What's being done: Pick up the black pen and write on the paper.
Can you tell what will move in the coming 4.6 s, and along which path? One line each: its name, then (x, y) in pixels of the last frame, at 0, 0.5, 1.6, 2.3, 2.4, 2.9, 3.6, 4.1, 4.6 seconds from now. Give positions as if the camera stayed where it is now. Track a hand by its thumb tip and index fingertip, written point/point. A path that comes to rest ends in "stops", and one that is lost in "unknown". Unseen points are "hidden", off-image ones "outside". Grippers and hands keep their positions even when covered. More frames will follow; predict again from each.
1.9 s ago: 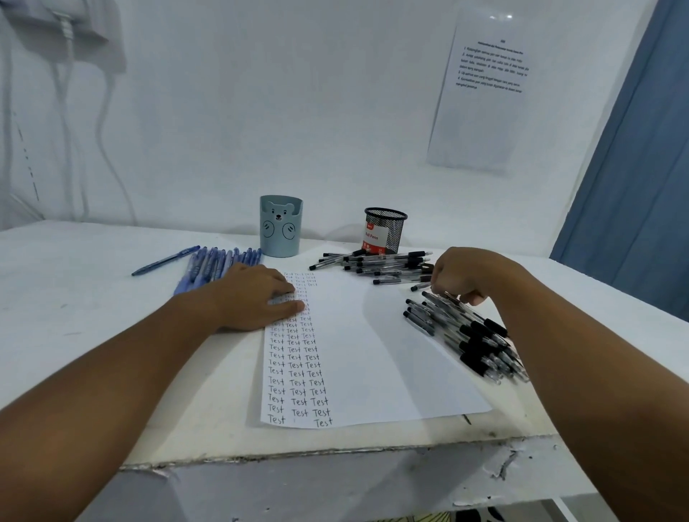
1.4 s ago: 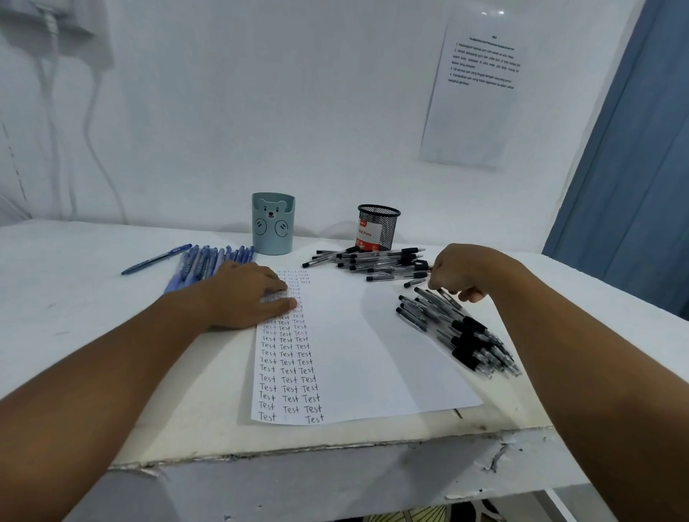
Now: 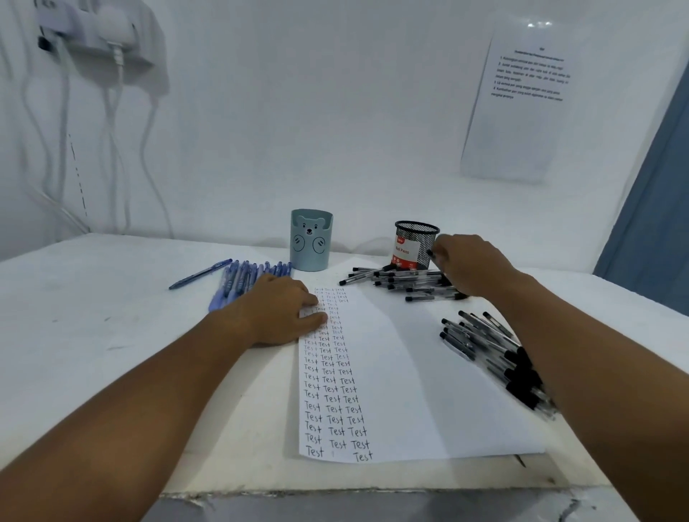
black pen with clear barrel: (447, 269) (396, 243) (384, 258) (378, 266) stops
right hand: (438, 252)/(437, 254) (411, 215)/(402, 207) (386, 244)/(385, 244) (347, 288)/(364, 272) (349, 290)/(365, 274) (347, 291)/(363, 276) (346, 291)/(362, 274) (350, 293)/(363, 278) (352, 291)/(364, 277)

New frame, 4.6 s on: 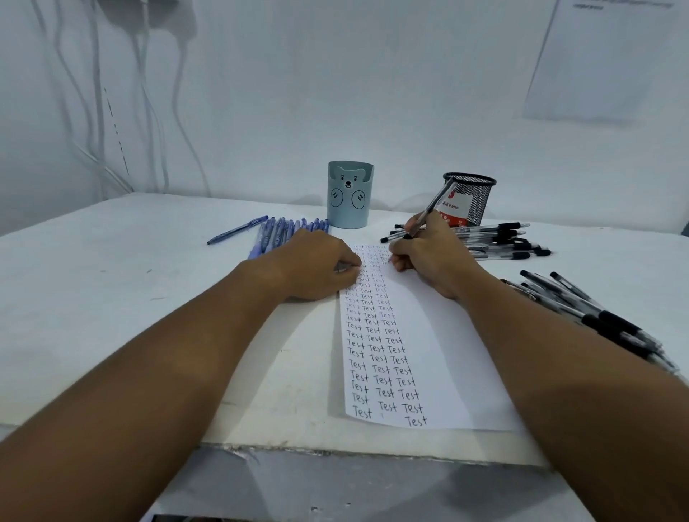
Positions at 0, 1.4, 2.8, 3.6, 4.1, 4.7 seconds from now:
black pen with clear barrel: (424, 217) (435, 216) (488, 208) (547, 294) (558, 308) (552, 303)
right hand: (395, 248)/(409, 232) (401, 235)/(420, 224) (487, 188)/(479, 141) (506, 283)/(481, 257) (516, 284)/(490, 267) (510, 239)/(502, 243)

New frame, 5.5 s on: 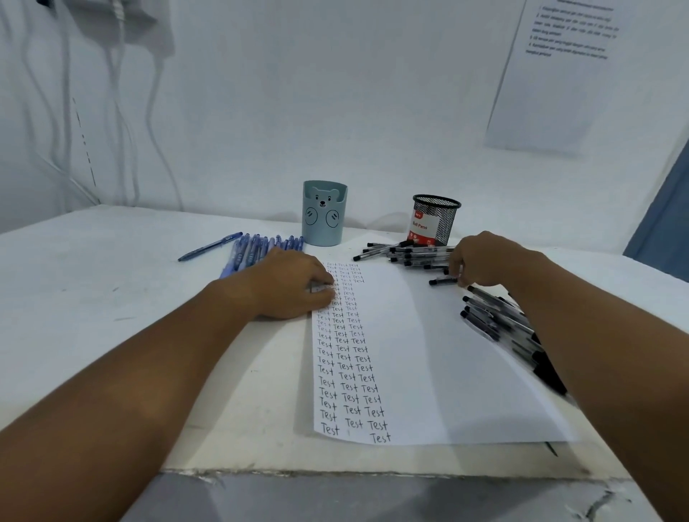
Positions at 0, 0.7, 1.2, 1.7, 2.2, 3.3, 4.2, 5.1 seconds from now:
black pen with clear barrel: (455, 281) (388, 245) (409, 253) (410, 249) (395, 244) (388, 250) (393, 247) (399, 246)
right hand: (462, 284)/(452, 275) (386, 232)/(406, 200) (401, 235)/(413, 218) (412, 221)/(400, 232) (368, 258)/(379, 247) (365, 274)/(380, 254) (368, 272)/(383, 256) (373, 272)/(388, 253)

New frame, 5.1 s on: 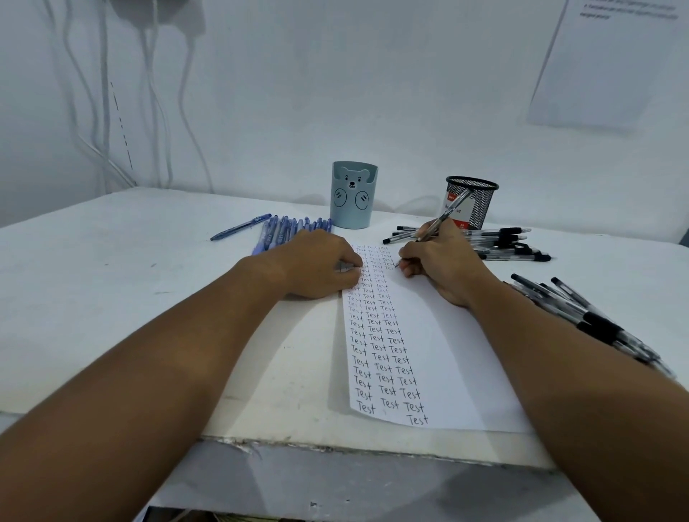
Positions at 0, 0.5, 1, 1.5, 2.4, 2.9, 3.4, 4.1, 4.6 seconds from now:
black pen with clear barrel: (433, 227) (433, 229) (451, 215) (456, 218) (516, 215) (553, 284) (539, 323) (551, 328) (530, 333)
right hand: (404, 255)/(420, 236) (404, 255)/(419, 235) (447, 194)/(434, 221) (453, 184)/(446, 191) (500, 201)/(488, 163) (536, 279)/(522, 259) (537, 279)/(529, 274) (504, 302)/(524, 284) (483, 305)/(486, 293)

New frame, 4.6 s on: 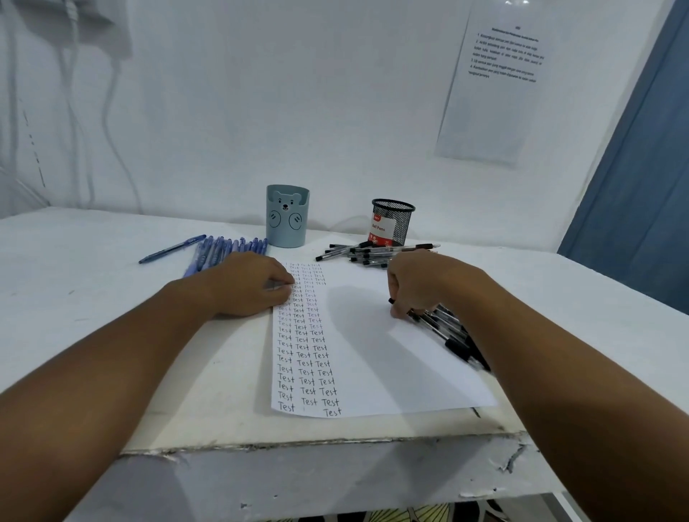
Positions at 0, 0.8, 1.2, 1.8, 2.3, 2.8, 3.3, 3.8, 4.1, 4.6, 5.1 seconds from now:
black pen with clear barrel: hidden (418, 269) (418, 269) (430, 275) (447, 267) (412, 213) (375, 249) (356, 244) (353, 246) stops
right hand: (398, 312)/(401, 301) (433, 265)/(423, 266) (426, 272)/(418, 267) (435, 270)/(420, 273) (448, 258)/(435, 259) (419, 194)/(411, 157) (369, 234)/(378, 220) (333, 256)/(351, 241) (324, 272)/(338, 257) stops

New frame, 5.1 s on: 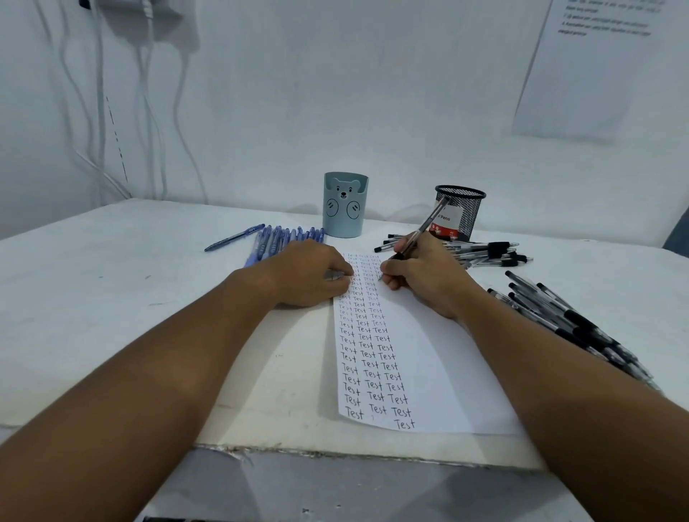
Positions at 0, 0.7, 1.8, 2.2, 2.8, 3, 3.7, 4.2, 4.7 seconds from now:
black pen with clear barrel: (415, 238) (417, 236) (422, 235) (420, 236) (417, 239) (417, 239) (444, 227) (436, 233) (491, 234)
right hand: (384, 267)/(398, 252) (387, 267)/(399, 253) (393, 266)/(405, 251) (393, 266)/(403, 252) (387, 267)/(400, 253) (387, 265)/(401, 252) (433, 213)/(421, 222) (432, 212)/(419, 215) (475, 221)/(457, 190)

